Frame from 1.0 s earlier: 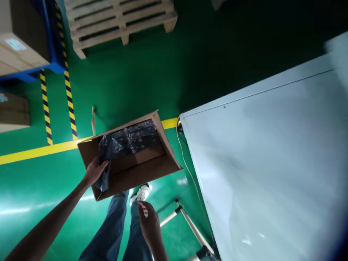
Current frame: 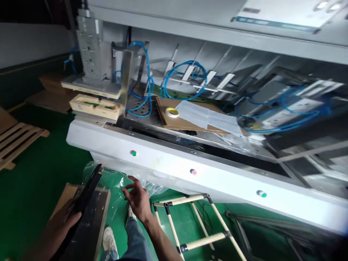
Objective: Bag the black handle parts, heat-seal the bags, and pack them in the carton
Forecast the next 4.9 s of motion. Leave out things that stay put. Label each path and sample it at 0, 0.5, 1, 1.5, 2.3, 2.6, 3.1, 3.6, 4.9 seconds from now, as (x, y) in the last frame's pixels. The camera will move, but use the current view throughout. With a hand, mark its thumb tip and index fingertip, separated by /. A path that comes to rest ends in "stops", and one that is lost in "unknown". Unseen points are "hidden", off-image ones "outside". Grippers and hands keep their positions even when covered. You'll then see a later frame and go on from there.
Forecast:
long black handle part: (80, 207) (144, 154) (149, 145) (152, 144) (158, 143) (156, 136) (157, 140) (143, 140) (98, 103)
clear plastic bag: (109, 187) (171, 157) (180, 150) (178, 153) (184, 153) (184, 155) (181, 146) (177, 149) hidden
left hand: (79, 207)/(82, 199) (149, 155)/(146, 151) (149, 141)/(152, 145) unknown
right hand: (124, 186)/(126, 177) (192, 158)/(180, 159) (204, 158)/(193, 159) (201, 165)/(193, 166) (205, 169)/(199, 170) (202, 174)/(198, 176) (195, 172)/(199, 170) (158, 159)/(172, 142) (101, 103)/(105, 101)

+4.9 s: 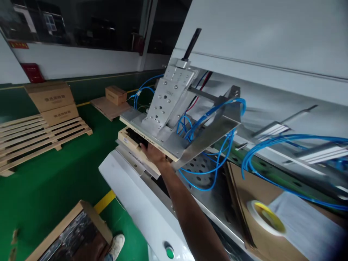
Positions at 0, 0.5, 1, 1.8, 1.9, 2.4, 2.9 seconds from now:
long black handle part: (138, 139) (138, 143) (133, 145) (133, 145) (133, 145) hidden hidden
right hand: (141, 145)/(147, 142) (135, 151)/(140, 142) (129, 248)/(132, 230) unknown

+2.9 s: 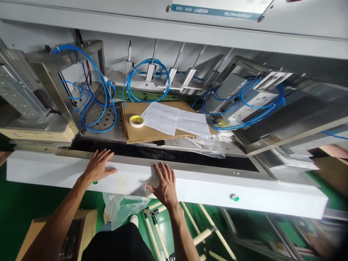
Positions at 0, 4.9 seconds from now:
left hand: (115, 168)/(113, 153) outside
right hand: (146, 181)/(155, 163) (114, 223)/(116, 215)

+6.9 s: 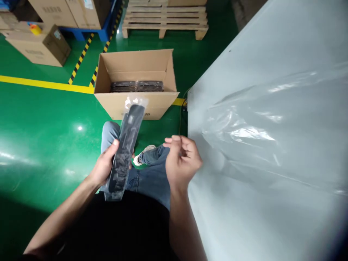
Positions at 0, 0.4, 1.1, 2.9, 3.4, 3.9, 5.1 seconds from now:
long black handle part: (125, 151) (114, 126) (115, 124) (137, 158) (132, 166) hidden (122, 155)
clear plastic bag: (125, 148) (112, 121) (112, 117) (137, 155) (138, 169) (139, 181) (128, 151)
left hand: (118, 137)/(132, 151) (99, 125)/(125, 134) (106, 130)/(123, 133) (134, 152)/(137, 150) (125, 152)/(132, 160) unknown
right hand: (172, 138)/(168, 138) (123, 164)/(127, 163) (132, 162)/(126, 163) (146, 140)/(147, 137) (164, 140)/(161, 142) (174, 128)/(167, 132) (156, 158)/(158, 141)

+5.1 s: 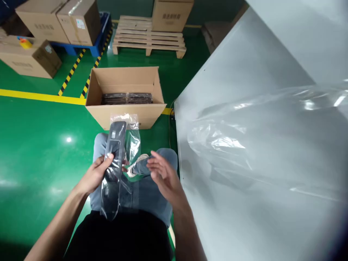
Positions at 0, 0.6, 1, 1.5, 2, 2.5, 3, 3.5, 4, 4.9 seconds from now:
long black handle part: (113, 168) (116, 193) (130, 187) (123, 180) (117, 180) (113, 152) (108, 161) (119, 181) (119, 182) (116, 180)
clear plastic bag: (120, 163) (126, 196) (140, 191) (135, 185) (136, 178) (125, 151) (124, 157) (137, 180) (140, 174) (134, 168)
left hand: (116, 152)/(123, 157) (121, 171)/(124, 176) (127, 167)/(133, 163) (121, 171)/(126, 178) (123, 169)/(128, 176) (117, 145)/(117, 144) (108, 142)/(118, 149) (124, 162)/(130, 175) (126, 165)/(131, 174) (124, 160)/(128, 163)
right hand: (147, 169)/(148, 151) (164, 142)/(155, 149) (168, 143)/(157, 151) (173, 138)/(164, 148) (180, 140)/(166, 146) (126, 178)/(125, 174) (148, 187)/(142, 172) (168, 142)/(163, 151) (175, 148)/(170, 156) (184, 155)/(180, 157)

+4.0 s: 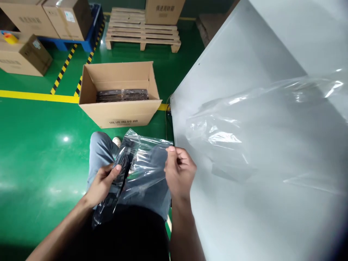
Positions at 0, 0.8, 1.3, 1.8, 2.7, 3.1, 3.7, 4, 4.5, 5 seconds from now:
long black handle part: (115, 181) (112, 179) (118, 185) (115, 178) (124, 181) (120, 183) (115, 191) (112, 193) (112, 186) (115, 166)
clear plastic bag: (136, 173) (129, 166) (137, 171) (133, 166) (145, 158) (144, 160) (138, 164) (137, 164) (135, 164) (134, 164)
left hand: (121, 164)/(127, 172) (119, 159)/(124, 161) (120, 155)/(128, 159) (123, 153)/(126, 156) (132, 156)/(131, 153) (126, 152)/(129, 154) (128, 153)/(128, 160) (123, 150)/(123, 158) (117, 147)/(119, 155) (113, 149)/(115, 153)
right hand: (170, 145)/(165, 153) (178, 152)/(176, 153) (143, 154)/(135, 154) (173, 160)/(146, 150) (146, 159)/(140, 160) (146, 156)/(143, 159) (141, 163)/(137, 162) (146, 161)/(140, 164) (144, 166)/(140, 168) (142, 173)/(144, 156)

